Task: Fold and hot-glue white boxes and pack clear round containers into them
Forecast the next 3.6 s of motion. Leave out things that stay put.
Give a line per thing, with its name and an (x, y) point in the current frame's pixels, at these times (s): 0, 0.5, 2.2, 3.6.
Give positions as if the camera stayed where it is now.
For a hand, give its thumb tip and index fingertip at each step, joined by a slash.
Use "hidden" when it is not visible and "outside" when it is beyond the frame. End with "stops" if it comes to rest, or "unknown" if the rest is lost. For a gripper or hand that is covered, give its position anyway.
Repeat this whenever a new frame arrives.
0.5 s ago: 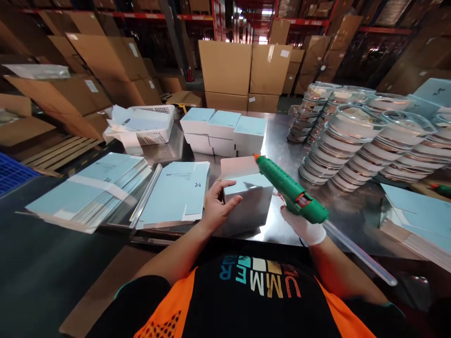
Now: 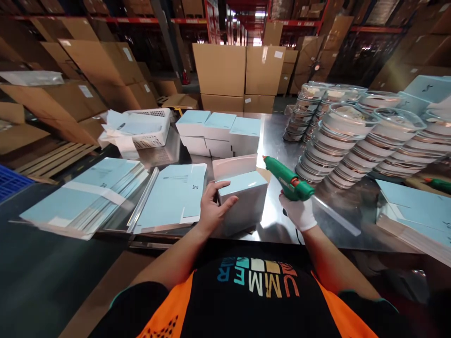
green hot glue gun: (289, 179) (273, 193) stops
white and light-blue box: (241, 199) (243, 198) (201, 112) (191, 108)
white and light-blue box: (173, 195) (173, 195) (173, 195) (171, 179)
left hand: (237, 194)/(229, 184) (228, 190)/(226, 181) (177, 114)/(178, 124) (166, 165)/(151, 170)

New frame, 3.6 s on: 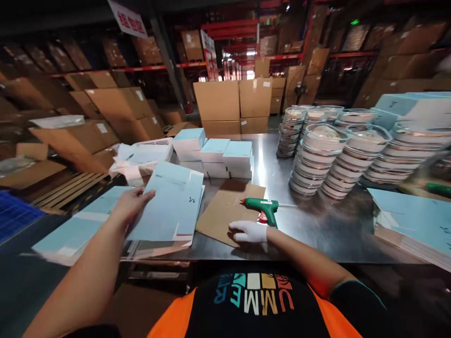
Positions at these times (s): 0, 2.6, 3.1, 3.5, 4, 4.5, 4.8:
green hot glue gun: (263, 207) (251, 212) (258, 209) (263, 208) (273, 206) stops
white and light-blue box: (169, 202) (235, 207) (232, 208) (231, 218) (240, 215) (235, 221) (231, 221)
left hand: (165, 190)/(152, 195) (235, 212)/(225, 198) (227, 208)/(217, 195) (209, 199)/(210, 191) (226, 215)/(221, 202) (223, 218)/(225, 214) (230, 230)/(230, 210)
right hand: (231, 237)/(230, 231) (245, 220)/(251, 221) unknown

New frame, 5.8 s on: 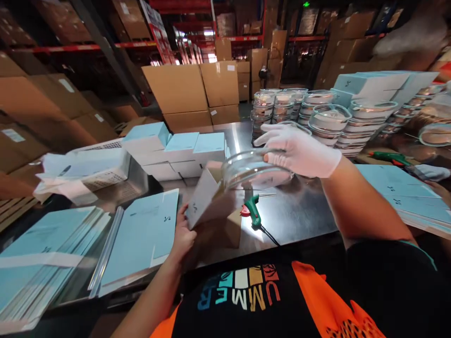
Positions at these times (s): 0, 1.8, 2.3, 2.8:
green hot glue gun: (252, 207) hidden (255, 191) (254, 202)
white and light-blue box: (210, 199) (221, 212) stops
left hand: (210, 223)/(191, 203) (207, 211)/(203, 202) (219, 215)/(211, 204) (205, 211)/(203, 201)

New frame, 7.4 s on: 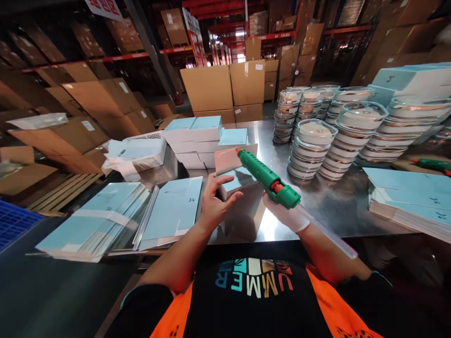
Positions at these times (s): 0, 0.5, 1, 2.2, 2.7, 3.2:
green hot glue gun: hidden (273, 198) (283, 194) stops
white and light-blue box: (240, 195) (239, 200) (247, 199) hidden (227, 180) (246, 206)
clear round container: (314, 133) (314, 133) (314, 133) (313, 132) (293, 156) (248, 191)
left hand: (241, 192)/(231, 179) (225, 185)/(220, 175) (236, 200)/(229, 187) unknown

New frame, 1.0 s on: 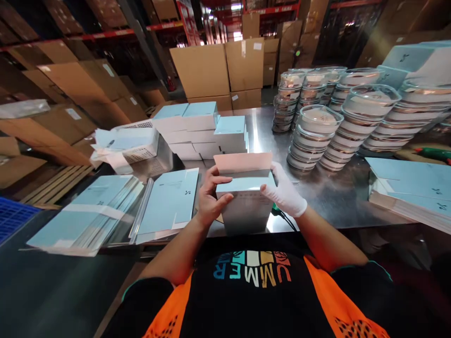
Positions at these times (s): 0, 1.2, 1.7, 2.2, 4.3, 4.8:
green hot glue gun: (276, 209) (276, 209) (276, 209) (276, 209) (273, 179) (279, 174)
white and light-blue box: (245, 192) hidden (224, 172) (244, 198) (234, 194) (234, 194)
clear round container: (319, 120) (317, 119) (297, 146) (246, 183) hidden hidden
right hand: (255, 184)/(257, 165) (320, 123)/(321, 125) (305, 126)/(316, 133) (264, 164)/(256, 147) (270, 190)/(276, 194) (269, 176)/(268, 185)

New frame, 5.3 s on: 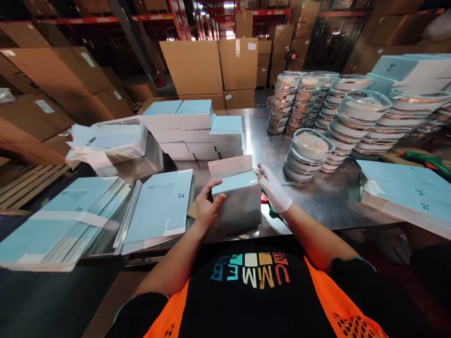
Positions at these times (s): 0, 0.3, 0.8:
left hand: (224, 194)/(220, 184) (225, 201)/(215, 188) (229, 208)/(233, 204)
right hand: (256, 177)/(253, 171) (244, 199)/(250, 178) (249, 207)/(244, 193)

